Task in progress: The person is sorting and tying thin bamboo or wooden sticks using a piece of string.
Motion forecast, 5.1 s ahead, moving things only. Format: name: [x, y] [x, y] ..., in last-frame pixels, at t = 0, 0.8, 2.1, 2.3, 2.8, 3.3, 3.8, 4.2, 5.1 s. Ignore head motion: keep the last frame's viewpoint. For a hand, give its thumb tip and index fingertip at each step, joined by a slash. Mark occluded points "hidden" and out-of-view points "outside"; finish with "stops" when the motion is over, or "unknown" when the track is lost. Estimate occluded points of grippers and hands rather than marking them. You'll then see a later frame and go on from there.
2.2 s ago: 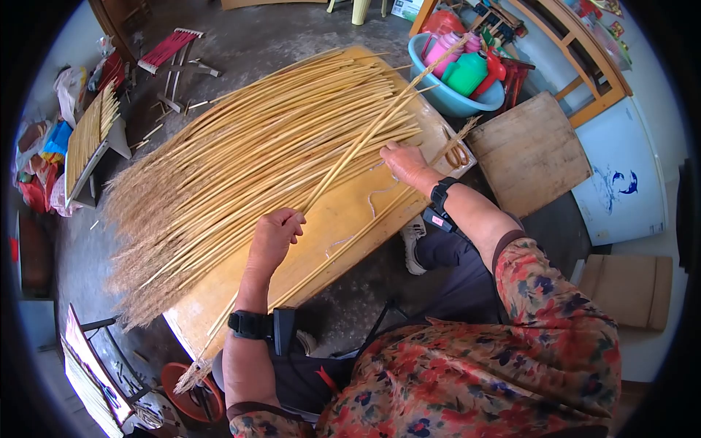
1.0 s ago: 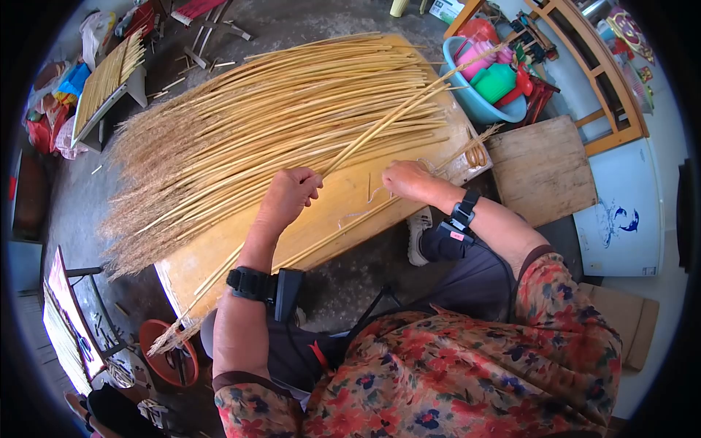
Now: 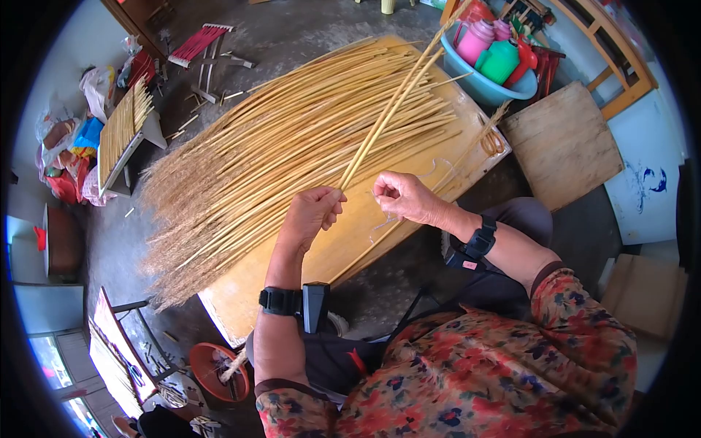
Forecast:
right hand: [379, 200]/[382, 198] [361, 191]/[363, 191] [361, 195]/[352, 184] [360, 197]/[352, 187] [362, 200]/[363, 196] [370, 208]/[367, 205] [375, 213]/[367, 212] [379, 215]/[369, 217] [375, 218]/[365, 218]

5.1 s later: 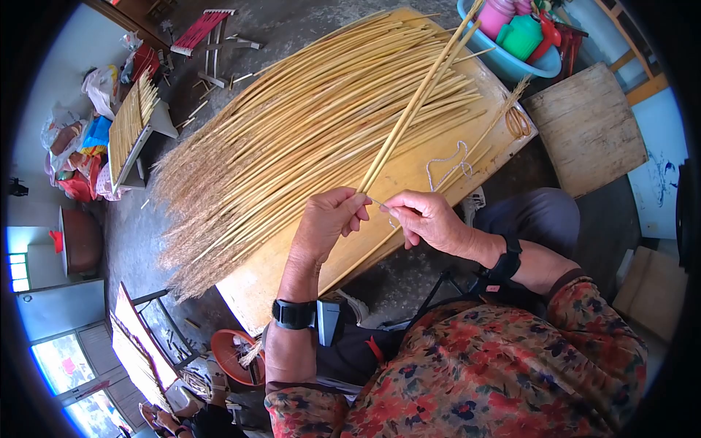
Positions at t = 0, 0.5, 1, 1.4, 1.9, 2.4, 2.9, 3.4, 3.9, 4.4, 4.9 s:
pair of long yellow stalks: [362, 188] [362, 190] [361, 190] [360, 191] [367, 189] [369, 192] [361, 183] [361, 178] [367, 178] [370, 166] [363, 181]
white string with needle: [448, 164] [447, 164] [447, 165] [448, 165] [448, 165] [445, 167] [445, 164] [445, 164] [447, 166] [443, 171] [398, 230]
right hand: [395, 211]/[384, 212] [394, 211]/[384, 211] [394, 211]/[383, 212] [393, 210]/[383, 211] [388, 204]/[383, 208] [386, 199]/[382, 202] [374, 191]/[370, 181] [377, 190]/[375, 193] [368, 184]/[366, 187] [356, 168]/[356, 183] [368, 172]/[374, 164]

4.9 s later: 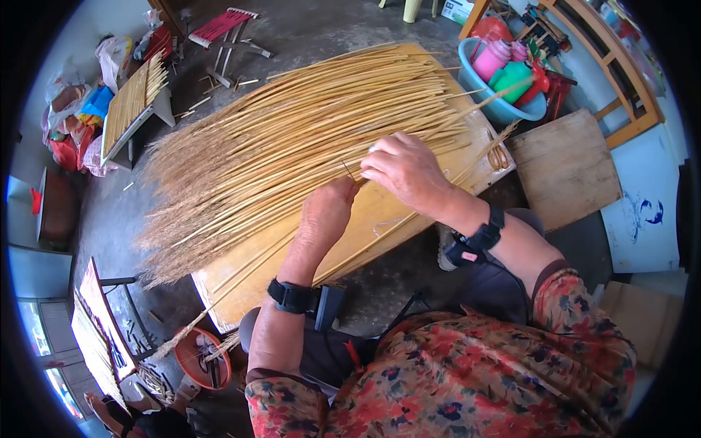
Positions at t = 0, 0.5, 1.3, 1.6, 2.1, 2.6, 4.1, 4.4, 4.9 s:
pair of long yellow stalks: [359, 184] [358, 189] [367, 190] [363, 193] [364, 196] [367, 206] [365, 209] [366, 214] [369, 214]
white string with needle: [389, 227] [387, 227] [396, 166] [371, 209] [374, 207] [369, 134] [342, 133] [341, 137] [334, 141]
left hand: [355, 184]/[346, 187] [362, 191]/[356, 196] [365, 194]/[357, 197] [364, 198]/[354, 202] [362, 198]/[354, 202] [364, 208]/[357, 212] [364, 217]/[363, 196] [376, 220]/[370, 201] [385, 227]/[366, 200]
right hand: [369, 172]/[374, 166] [349, 163]/[359, 162] [384, 102]/[380, 97] [366, 190]/[360, 185] [368, 193]/[370, 187] [369, 83]/[375, 81] [336, 60]/[332, 64] [324, 59]/[320, 63] [308, 70]/[306, 80]

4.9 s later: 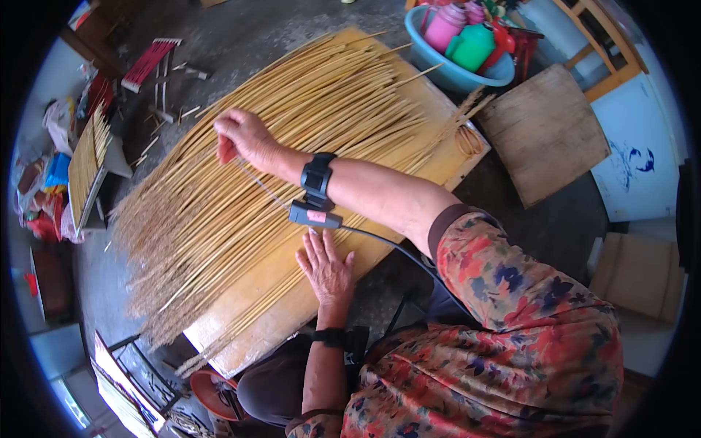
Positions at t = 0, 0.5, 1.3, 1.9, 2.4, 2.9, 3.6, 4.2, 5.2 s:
pair of long yellow stalks: [329, 243] [330, 249] [328, 251] [331, 246] [334, 241] [332, 244] [347, 234] hidden [315, 262]
white string with needle: [266, 188] [280, 187] [277, 198] [276, 205] [315, 217] [321, 208] [370, 180] [358, 197] [356, 207]
right hand: [216, 118]/[218, 128] [242, 105]/[243, 113] [238, 104]/[238, 112] [266, 202]/[279, 210] [332, 198]/[336, 195] [339, 193]/[343, 192] [398, 160]/[402, 158] [365, 196]/[371, 197] [353, 185]/[358, 181]

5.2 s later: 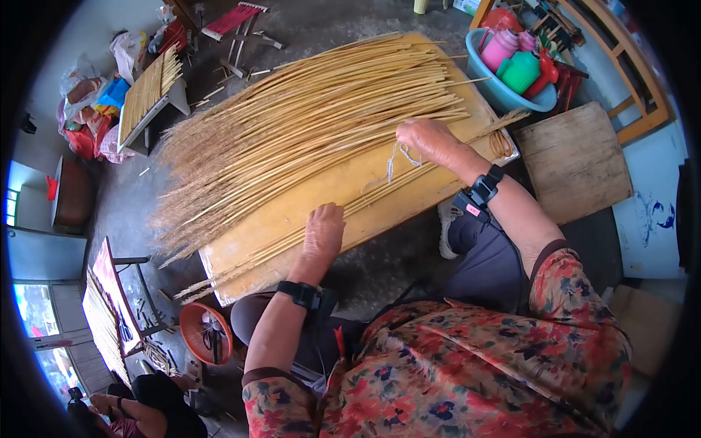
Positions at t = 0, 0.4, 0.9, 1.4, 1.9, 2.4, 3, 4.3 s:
pair of long yellow stalks: [350, 206] [364, 197] [360, 200] [366, 201] [368, 204] [357, 207] [354, 206] [345, 212]
white string with needle: [400, 159] [406, 136] [406, 148] [405, 150] [409, 152] [385, 166] [372, 167] [372, 167]
single long yellow stalk: hidden hidden hidden hidden hidden hidden [331, 160] [324, 176]
left hand: [342, 221]/[337, 211] [378, 216]/[367, 189] [353, 207]/[352, 194] [363, 199]/[366, 191] [364, 203]/[366, 192] [351, 212]/[350, 210] [345, 210]/[340, 209] [338, 202]/[335, 204]
right hand: [401, 140]/[405, 139] [411, 96]/[411, 96] [375, 182]/[374, 180] [369, 179]/[371, 177] [365, 182]/[367, 178] [372, 160]/[376, 159] [363, 153]/[365, 152] [351, 136]/[350, 131]

